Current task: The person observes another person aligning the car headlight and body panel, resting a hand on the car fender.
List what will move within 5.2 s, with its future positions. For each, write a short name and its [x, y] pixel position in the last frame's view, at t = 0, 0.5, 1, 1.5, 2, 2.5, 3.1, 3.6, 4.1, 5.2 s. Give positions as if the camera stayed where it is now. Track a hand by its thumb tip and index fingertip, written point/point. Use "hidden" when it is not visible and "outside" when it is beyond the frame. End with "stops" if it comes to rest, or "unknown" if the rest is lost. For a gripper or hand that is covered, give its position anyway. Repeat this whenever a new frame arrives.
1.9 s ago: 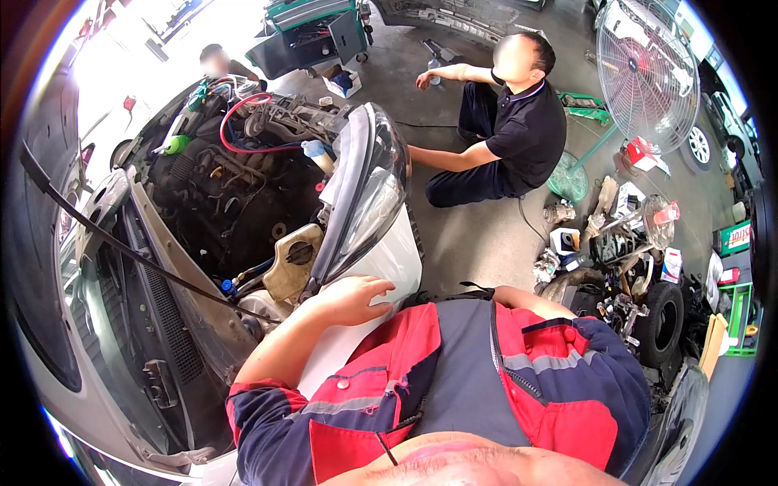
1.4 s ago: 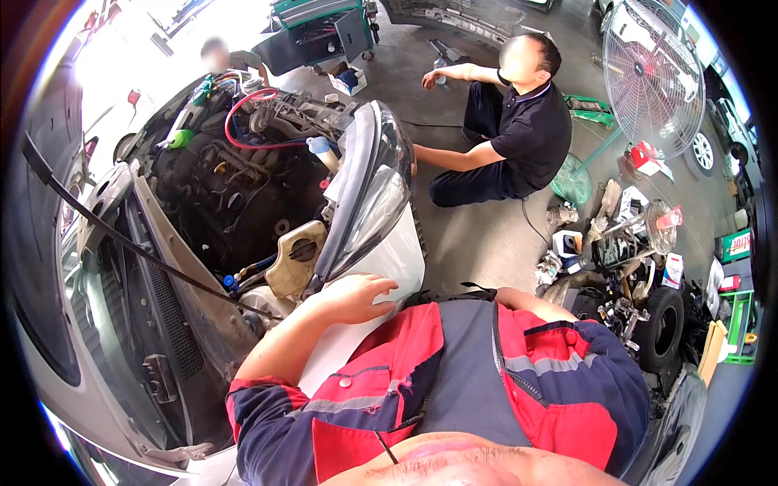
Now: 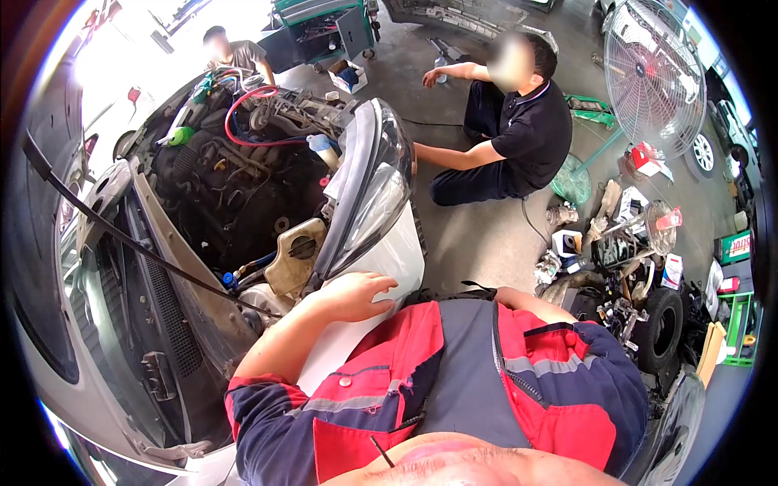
left hand: [391, 304]/[392, 286] [403, 312]/[415, 294] [425, 436]/[440, 441] [396, 426]/[406, 437] [409, 406]/[422, 403] [265, 428]/[276, 440] [292, 449]/[293, 449] [291, 443]/[300, 453] [444, 274]/[445, 270] [442, 272]/[438, 271]
right hand: [483, 307]/[486, 309] [481, 305]/[485, 309] [486, 303]/[491, 305] [487, 304]/[492, 305] [488, 306]/[492, 306] [489, 303]/[492, 304] [491, 307]/[492, 303] [489, 308]/[490, 306] [486, 299]/[488, 299] [496, 287]/[501, 293]

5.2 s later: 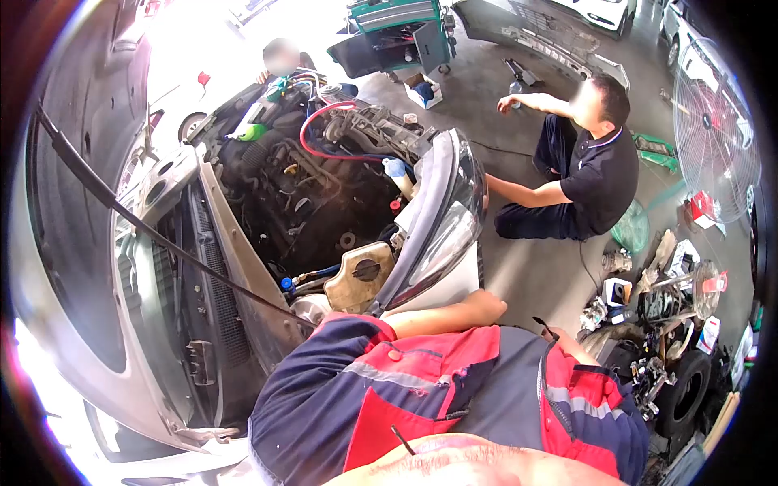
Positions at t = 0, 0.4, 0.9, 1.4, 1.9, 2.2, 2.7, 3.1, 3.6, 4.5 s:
right hand: [541, 336]/[545, 341] [534, 326]/[536, 328] [527, 318]/[530, 320] [527, 322]/[531, 323] [526, 322]/[530, 323] [526, 324]/[531, 326] [526, 325]/[531, 327] [527, 326]/[532, 327] [528, 329]/[531, 329] [691, 305]/[690, 304]

